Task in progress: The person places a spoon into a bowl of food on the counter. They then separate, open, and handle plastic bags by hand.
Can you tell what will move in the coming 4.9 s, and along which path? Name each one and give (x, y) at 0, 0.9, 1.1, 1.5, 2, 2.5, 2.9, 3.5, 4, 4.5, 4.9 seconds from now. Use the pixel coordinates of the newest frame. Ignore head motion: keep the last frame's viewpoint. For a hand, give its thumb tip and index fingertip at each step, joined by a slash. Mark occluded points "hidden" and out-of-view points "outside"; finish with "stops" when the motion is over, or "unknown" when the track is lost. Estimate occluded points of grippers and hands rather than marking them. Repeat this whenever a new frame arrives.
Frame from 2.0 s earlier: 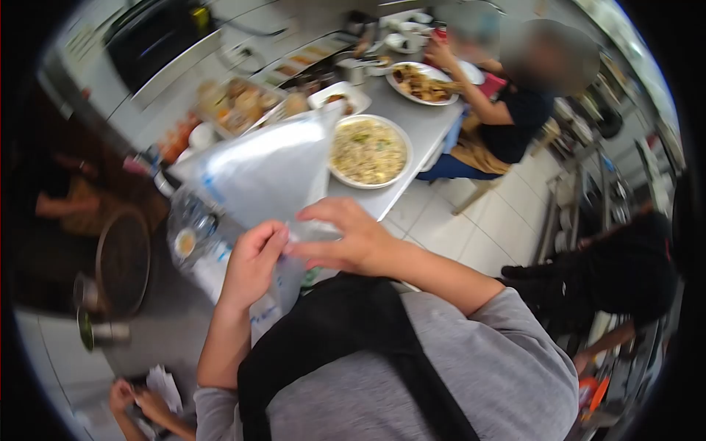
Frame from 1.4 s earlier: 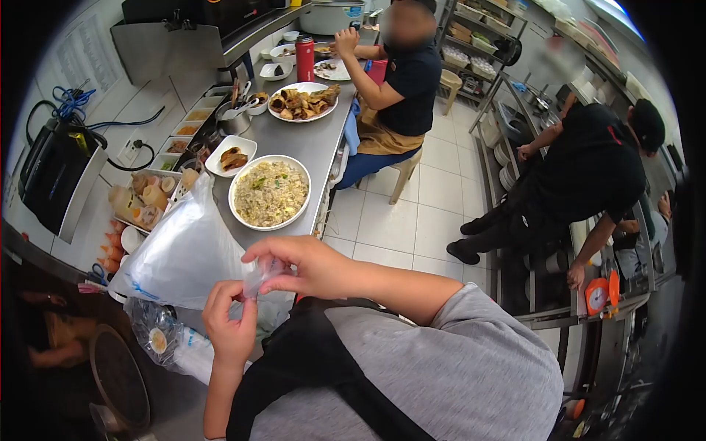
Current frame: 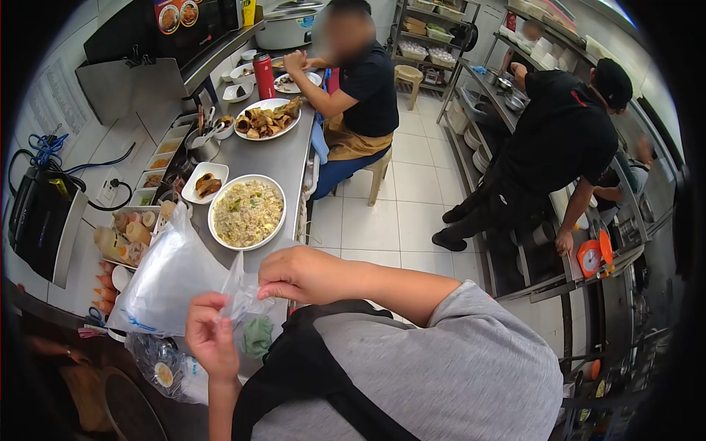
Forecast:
clear plastic bag: (243, 295) (310, 256) (314, 248) (264, 315) (255, 315) (264, 318) (259, 314) (260, 316) (267, 319) (254, 321) (249, 309)
left hand: (229, 310)/(219, 314) (242, 311)/(248, 302) (246, 311)/(254, 301) (237, 316)/(251, 303) (248, 317)/(244, 304) (256, 327)/(254, 308) (217, 321)/(225, 322) (220, 324)/(228, 328) (254, 335)/(252, 314) (221, 319)/(222, 304) (223, 314)/(223, 298)
right hand: (269, 295)/(269, 286) (273, 305)/(264, 293) (270, 297)/(264, 284) (281, 291)/(261, 287) (264, 285)/(265, 283) (251, 277)/(248, 278) (271, 301)/(254, 282) (280, 284)/(267, 281) (284, 298)/(269, 300) (286, 305)/(280, 299) (279, 289)/(269, 283)

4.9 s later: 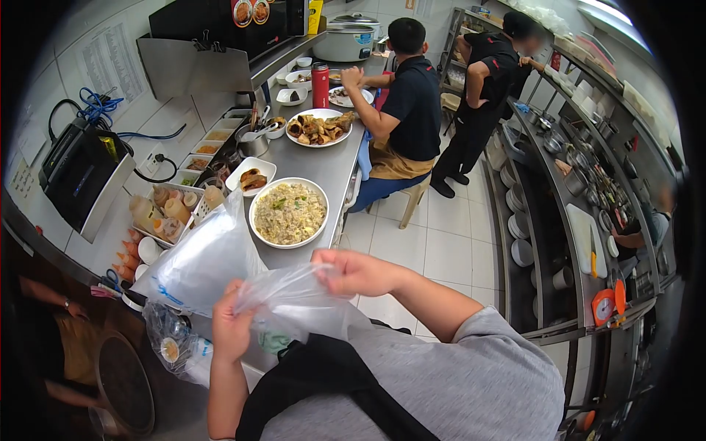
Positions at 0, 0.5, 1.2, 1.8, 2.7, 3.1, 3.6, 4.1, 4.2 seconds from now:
clear plastic bag: (289, 300) (285, 292) (277, 307) (275, 310) (193, 248) (198, 258) (206, 260) (211, 267) (211, 266)
left hand: (261, 300)/(263, 286) (257, 298)/(256, 287) (215, 311)/(236, 296) (231, 307)/(227, 296) (135, 268)/(136, 252) (149, 282)/(148, 268) (173, 288)/(178, 278) (200, 302)/(196, 293) (201, 307)/(195, 299)
right hand: (324, 286)/(316, 278) (319, 267)/(305, 261) (331, 298)/(309, 296) (316, 301)/(302, 288) (226, 206)/(220, 208) (226, 220)/(217, 216) (231, 236)/(232, 237) (244, 252)/(239, 250) (250, 252)/(243, 249)

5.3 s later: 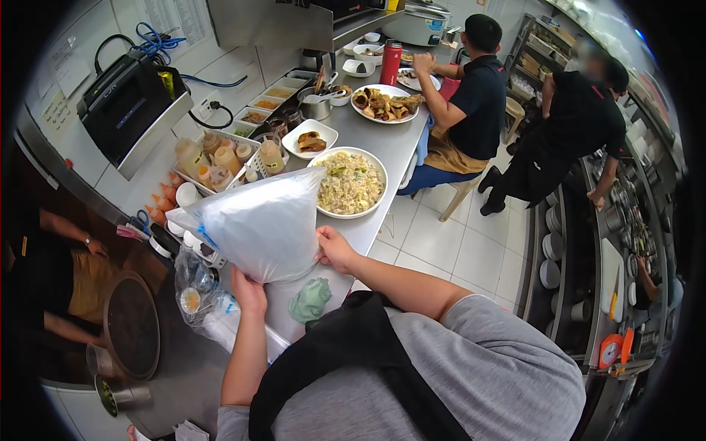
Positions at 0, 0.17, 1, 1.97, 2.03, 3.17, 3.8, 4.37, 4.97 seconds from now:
clear plastic bag: (259, 224) (256, 220) (261, 245) (257, 235) (260, 245) (254, 264) hidden hidden hidden
clear plastic bag: hidden hidden hidden hidden hidden hidden hidden (251, 335) (293, 344)
container covered with layered plastic bags: (263, 228) (263, 228) (263, 245) (263, 237) (265, 245) (264, 260) (255, 216) stops
right hand: (316, 229)/(312, 233) (314, 227)/(311, 231) (308, 226)/(305, 233) (322, 227)/(323, 229) (326, 231)/(327, 233) (316, 283)/(312, 242) (328, 307)/(322, 297) (325, 300)/(324, 289) (302, 331)/(277, 309)

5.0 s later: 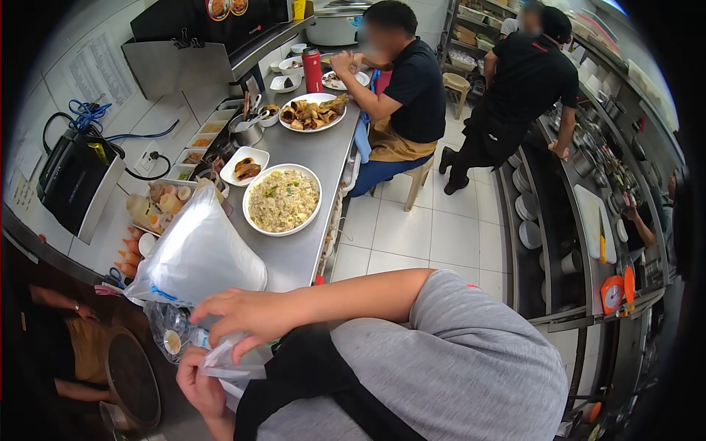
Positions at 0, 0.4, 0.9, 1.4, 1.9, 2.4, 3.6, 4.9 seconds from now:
clear plastic bag: (232, 362) (239, 332) (247, 302) (233, 286) (228, 280) (209, 279) (217, 306) (237, 273)
left hand: (201, 361)/(206, 358) (185, 320)/(193, 308) (213, 306)/(206, 291) (204, 286)/(201, 285) (185, 271)/(187, 270) (172, 274)/(180, 273) (155, 292)/(157, 278) (223, 311)/(223, 296)
right hand: (239, 349)/(206, 331) (223, 297)/(221, 292) (239, 267)/(246, 266) (234, 276)/(236, 264) (219, 235)/(219, 238) (203, 239)/(217, 240) (257, 305)/(236, 295) (302, 85)/(308, 77)

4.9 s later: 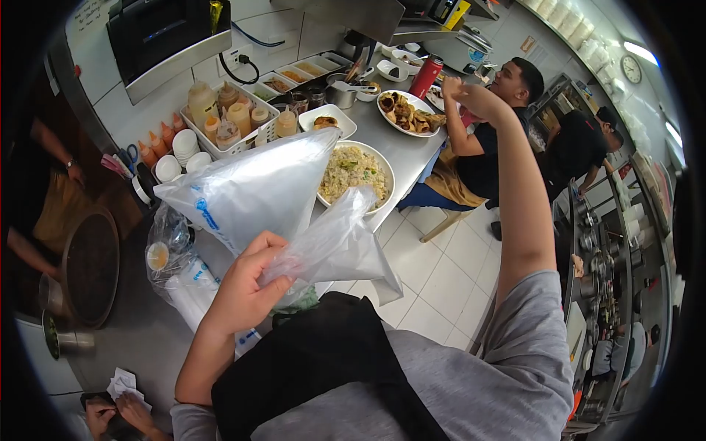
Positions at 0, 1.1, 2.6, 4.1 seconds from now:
clear plastic bag: (331, 245) (305, 243) (252, 178) (266, 196)
left hand: (288, 277)/(297, 261) (284, 260)/(287, 243) (183, 183)/(188, 174) (212, 246)/(213, 240)
right hand: (453, 96)/(457, 93) (327, 229)/(310, 190) (301, 142)/(293, 138) (296, 228)/(296, 221)

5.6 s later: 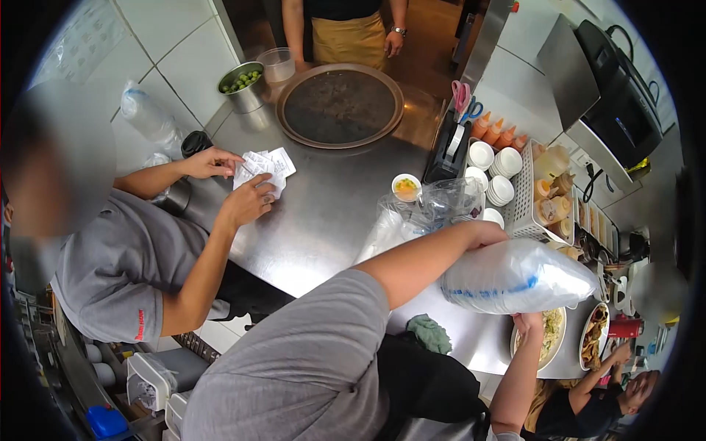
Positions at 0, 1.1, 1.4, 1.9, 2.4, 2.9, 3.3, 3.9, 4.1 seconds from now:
clear plastic bag: (513, 278) (502, 301) (495, 273) hidden hidden hidden hidden hidden hidden
clear plastic bag: hidden hidden hidden hidden (396, 321) (481, 353) (512, 370) (553, 399) (572, 390)
container covered with layered plastic bags: (511, 278) (517, 355) (516, 336) (528, 312) stops
left hand: (511, 244)/(507, 251) (459, 350)/(450, 301) (444, 319)/(445, 294) (405, 320)/(410, 301) (412, 284)/(415, 291) (489, 323)/(497, 300) (527, 381)/(556, 333) (573, 380)/(570, 375) (596, 378)/(594, 369)
right hand: (517, 290)/(514, 284) (511, 312)/(511, 293) (498, 310)/(502, 296) (459, 338)/(465, 331) (413, 315)/(426, 298) (513, 343)/(510, 333) (549, 356)/(544, 348) (585, 380)/(586, 372) (584, 385)/(588, 375)

